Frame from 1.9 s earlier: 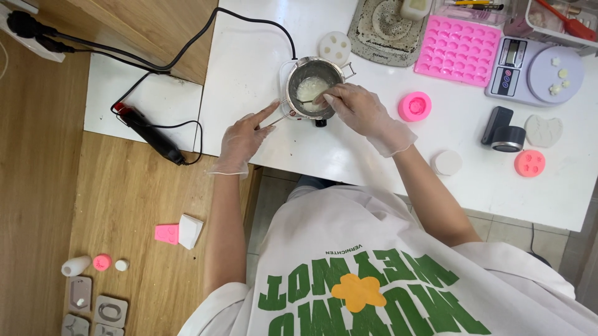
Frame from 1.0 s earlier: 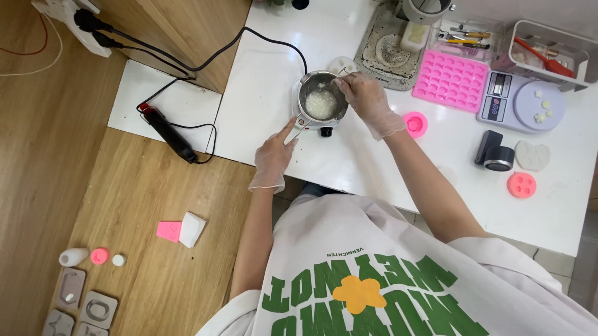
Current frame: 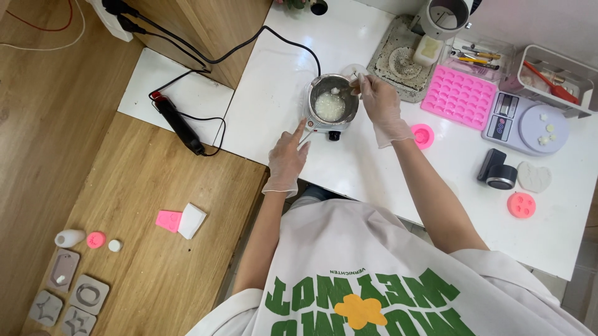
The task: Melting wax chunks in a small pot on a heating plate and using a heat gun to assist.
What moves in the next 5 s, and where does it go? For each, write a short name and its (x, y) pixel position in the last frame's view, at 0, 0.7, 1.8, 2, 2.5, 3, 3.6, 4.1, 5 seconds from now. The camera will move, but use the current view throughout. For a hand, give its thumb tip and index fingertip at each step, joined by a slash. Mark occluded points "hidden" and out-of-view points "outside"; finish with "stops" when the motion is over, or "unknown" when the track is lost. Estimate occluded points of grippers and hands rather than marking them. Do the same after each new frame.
black heat gun with red nozzle: (178, 124) (178, 124) (189, 126) (186, 153) (136, 228) (158, 261) (323, 166) (371, 151) (484, 110)
left hand: (308, 143)/(304, 120) (257, 179)/(247, 171) (199, 131)/(199, 135) (199, 153)/(200, 157) (143, 214)/(150, 224) (240, 200)/(175, 205) (321, 162)/(348, 156) (287, 148)/(276, 158) (312, 182)/(270, 164)
right hand: (362, 75)/(354, 86) (365, 80)/(357, 90) (442, 143)/(437, 141) (443, 138)/(437, 133) (438, 121)/(425, 120) (323, 180)/(278, 178) (325, 151)/(310, 145) (368, 110)/(354, 138) (449, 97)/(486, 83)

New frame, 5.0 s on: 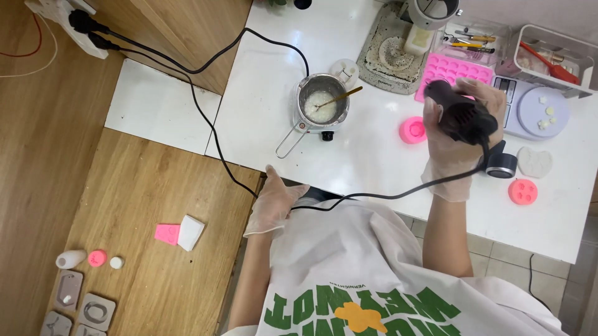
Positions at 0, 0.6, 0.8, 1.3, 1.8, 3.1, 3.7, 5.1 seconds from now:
black heat gun with red nozzle: (458, 112) (373, 103) (369, 98) (368, 89) (365, 89) (356, 86) (339, 51) (325, 49)
left hand: (305, 187)/(264, 172) (280, 153)/(269, 145) (279, 150)/(274, 143) (272, 142)/(274, 139) (281, 149)/(275, 139) (279, 176)/(245, 144) (285, 176)/(251, 140) (285, 177)/(252, 140)
right hand: (426, 100)/(459, 85) (368, 91)/(377, 89) (362, 85)/(371, 85) (365, 75)/(371, 76) (362, 73)/(368, 84) (343, 74)/(357, 78) (320, 51)/(336, 53) (307, 51)/(322, 48)

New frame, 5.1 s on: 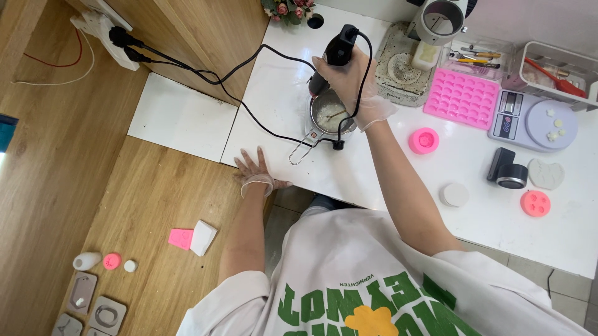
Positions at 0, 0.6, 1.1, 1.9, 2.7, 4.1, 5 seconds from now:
black heat gun with red nozzle: (333, 60) (332, 59) (352, 51) (348, 51) (353, 51) (357, 55) (375, 104)
right hand: (316, 61)/(330, 59) (316, 62)/(330, 59) (335, 51)/(349, 51) (331, 52)/(348, 51) (335, 51)/(350, 50) (340, 56)/(354, 57) (378, 91)/(380, 103)

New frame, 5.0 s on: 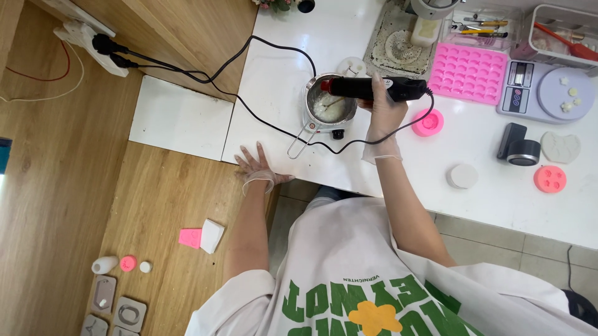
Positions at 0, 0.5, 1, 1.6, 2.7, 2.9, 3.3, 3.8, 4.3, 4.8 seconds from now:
black heat gun with red nozzle: (374, 89) (369, 95) (365, 93) (360, 95) (364, 96) (364, 96) (364, 95) (366, 93) stops
left hand: (292, 177)/(258, 143) (290, 177)/(256, 142) (290, 177)/(256, 142) (289, 177)/(256, 142) (289, 176)/(256, 142) (289, 176)/(256, 142) (289, 176)/(256, 142) (282, 153)/(273, 150) (268, 136)/(270, 135) (257, 113)/(258, 112)
right hand: (376, 75)/(380, 87) (373, 82)/(376, 95) (370, 80)/(371, 95) (363, 84)/(365, 94) (365, 83)/(369, 94) (363, 83)/(368, 93) (362, 83)/(367, 93) (367, 81)/(370, 92) (373, 81)/(375, 94) (374, 83)/(375, 96)

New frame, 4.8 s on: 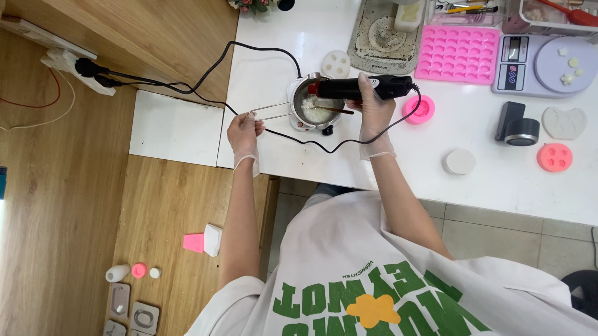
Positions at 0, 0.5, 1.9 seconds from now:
left hand: (251, 115)/(252, 115) (246, 100)/(249, 100) (244, 97)/(245, 99)

